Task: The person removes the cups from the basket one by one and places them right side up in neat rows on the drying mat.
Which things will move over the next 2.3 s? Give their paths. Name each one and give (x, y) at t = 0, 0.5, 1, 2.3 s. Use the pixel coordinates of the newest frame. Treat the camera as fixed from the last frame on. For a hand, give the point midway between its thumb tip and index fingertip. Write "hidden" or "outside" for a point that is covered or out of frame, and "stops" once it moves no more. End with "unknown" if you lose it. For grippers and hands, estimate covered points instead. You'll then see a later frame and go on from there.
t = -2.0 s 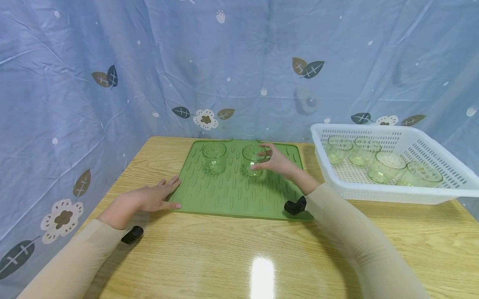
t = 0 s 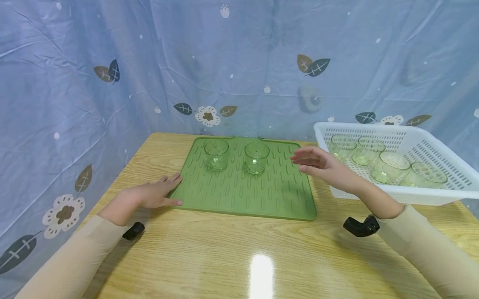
right hand: (298, 161) (325, 166) (358, 158) (422, 156)

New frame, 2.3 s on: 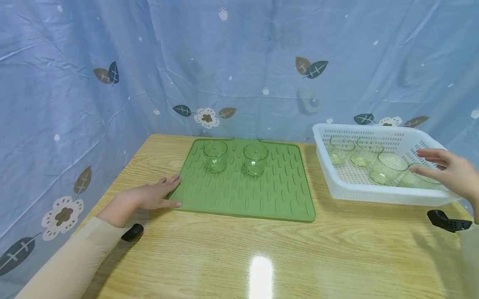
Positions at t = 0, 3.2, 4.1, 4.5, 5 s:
clear green glass cup with handle: (419, 177) (424, 171) (433, 158) (428, 154) (420, 150)
right hand: (420, 157) (432, 162) (441, 144) (435, 141) (426, 137)

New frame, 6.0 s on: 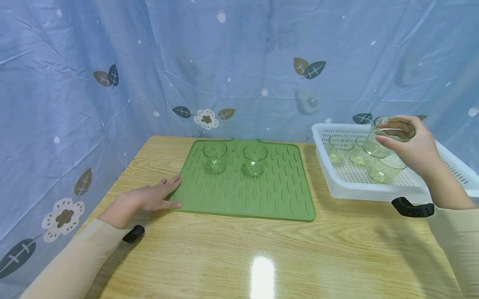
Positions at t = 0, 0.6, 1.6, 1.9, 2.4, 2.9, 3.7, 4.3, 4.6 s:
clear green glass cup with handle: (382, 137) (356, 141) (303, 151) (298, 153) (292, 158) (291, 160) stops
right hand: (385, 128) (355, 133) (302, 144) (297, 144) (292, 150) (291, 150) (291, 152) (294, 154) (295, 154)

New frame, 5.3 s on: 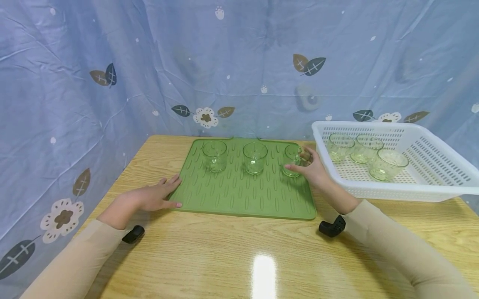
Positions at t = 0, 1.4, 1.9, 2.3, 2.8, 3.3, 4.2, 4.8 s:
right hand: (298, 155) (301, 178) (297, 175) (308, 161) (330, 156) (355, 151) (394, 137) (394, 146)

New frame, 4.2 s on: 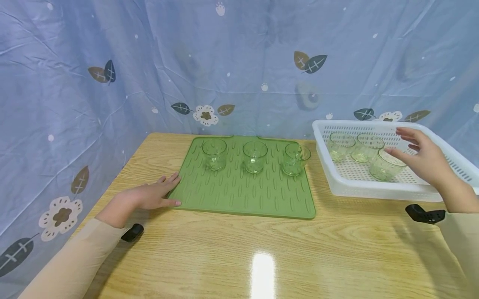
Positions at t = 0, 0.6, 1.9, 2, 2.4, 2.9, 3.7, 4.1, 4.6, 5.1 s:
clear green glass cup: (388, 164) (388, 164) (388, 164) (389, 163) (393, 160) (396, 155) (387, 144) (373, 142) (351, 145) (329, 149)
right hand: (395, 136) (395, 146) (394, 158) (395, 157) (398, 153) (401, 145) (384, 136) (373, 133) (351, 136) (327, 142)

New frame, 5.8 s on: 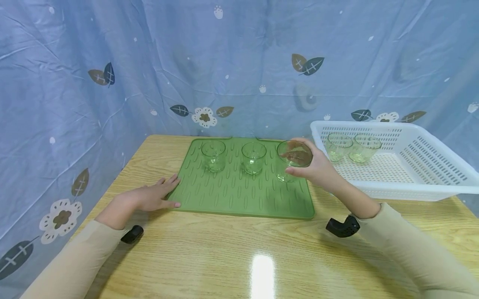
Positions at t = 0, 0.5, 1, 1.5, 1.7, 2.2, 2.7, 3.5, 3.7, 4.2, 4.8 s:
clear green glass cup: (290, 162) (264, 166) (243, 176) (227, 181) (221, 183) (209, 187) (205, 188) stops
right hand: (287, 156) (259, 161) (237, 171) (223, 176) (216, 181) (205, 182) (200, 183) (199, 182) (200, 182) (211, 182) (223, 183)

